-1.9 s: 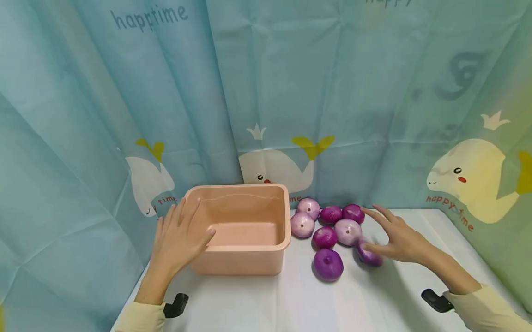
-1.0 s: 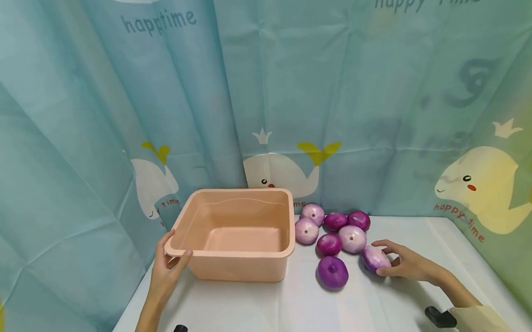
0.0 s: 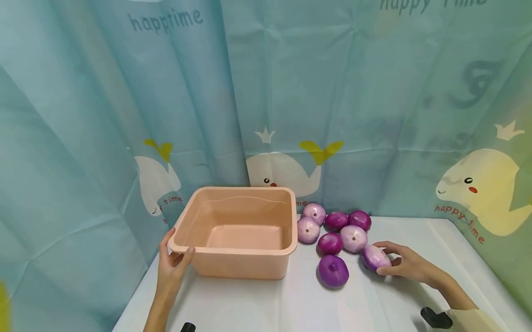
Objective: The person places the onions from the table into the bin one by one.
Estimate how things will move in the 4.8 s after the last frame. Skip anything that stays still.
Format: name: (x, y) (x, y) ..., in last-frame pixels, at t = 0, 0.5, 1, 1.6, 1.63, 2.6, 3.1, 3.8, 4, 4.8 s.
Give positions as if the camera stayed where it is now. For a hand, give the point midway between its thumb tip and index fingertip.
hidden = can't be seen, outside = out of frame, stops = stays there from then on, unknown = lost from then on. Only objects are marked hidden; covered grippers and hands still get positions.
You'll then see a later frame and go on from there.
pale purple and white onion: (377, 259) (378, 221) (365, 191) (337, 183) (333, 182) (245, 192) (238, 200) (242, 232) stops
right hand: (376, 259) (378, 223) (365, 193) (337, 184) (333, 184) (245, 194) (238, 202) (239, 194) (247, 190) (322, 189)

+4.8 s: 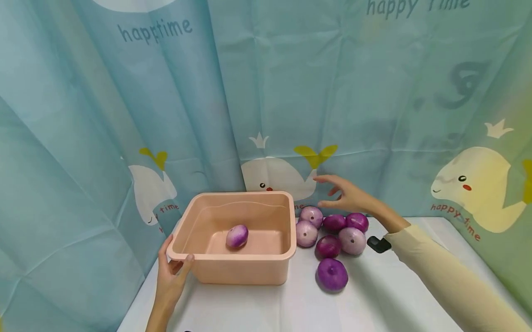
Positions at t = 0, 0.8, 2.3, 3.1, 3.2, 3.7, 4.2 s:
magenta onion: (357, 222) (357, 222) (357, 223) (361, 195) (360, 189) (355, 182) (328, 184)
right hand: (317, 193) (355, 219) (359, 224) (360, 195) (360, 190) (356, 182) (328, 183)

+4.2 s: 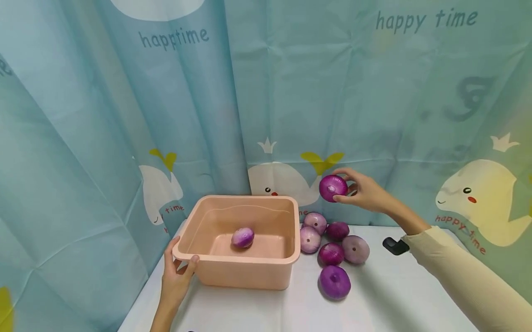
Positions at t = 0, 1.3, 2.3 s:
magenta onion: (333, 188) (260, 215) (269, 238)
right hand: (333, 189) (255, 214) (292, 202)

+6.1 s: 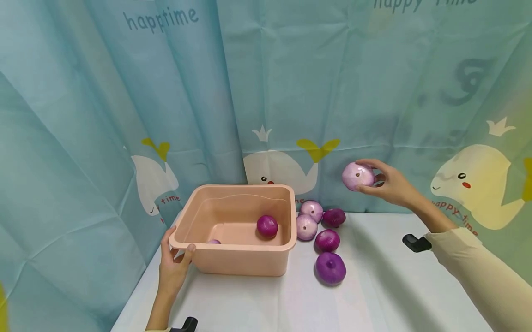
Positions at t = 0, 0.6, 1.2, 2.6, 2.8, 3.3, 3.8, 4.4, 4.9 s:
pale purple and white onion: (358, 176) (345, 174) (290, 172) (225, 232) stops
right hand: (357, 178) (345, 175) (289, 175) (238, 197) (238, 195) (254, 190) (290, 186) (321, 196) (333, 210)

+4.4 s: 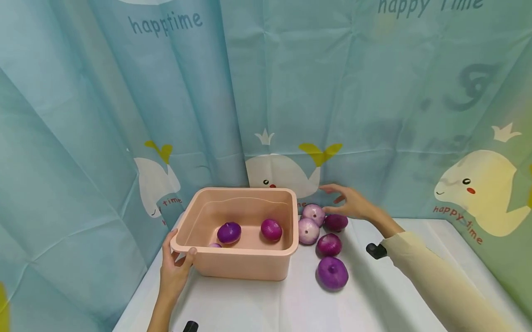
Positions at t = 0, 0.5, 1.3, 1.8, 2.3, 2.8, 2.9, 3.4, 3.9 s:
magenta onion: (336, 222) (336, 222) (335, 223) (338, 223) (349, 206) (357, 182) (357, 180) (355, 180) (320, 177)
right hand: (323, 200) (335, 214) (335, 221) (336, 222) (346, 208) (355, 184) (356, 182) (352, 182) (318, 178)

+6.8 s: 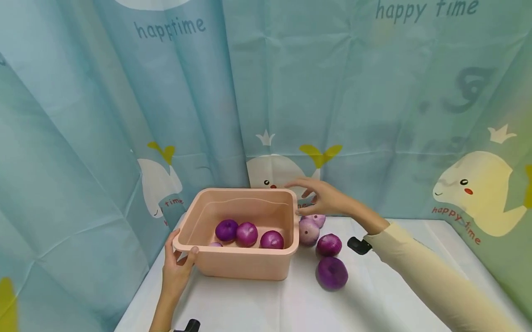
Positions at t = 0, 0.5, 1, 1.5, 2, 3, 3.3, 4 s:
magenta onion: (328, 245) (328, 245) (328, 245) (329, 242) (329, 242) (332, 240) (338, 227) (350, 191)
right hand: (290, 201) (323, 217) (328, 229) (328, 244) (327, 245) (330, 243) (336, 229) (347, 192)

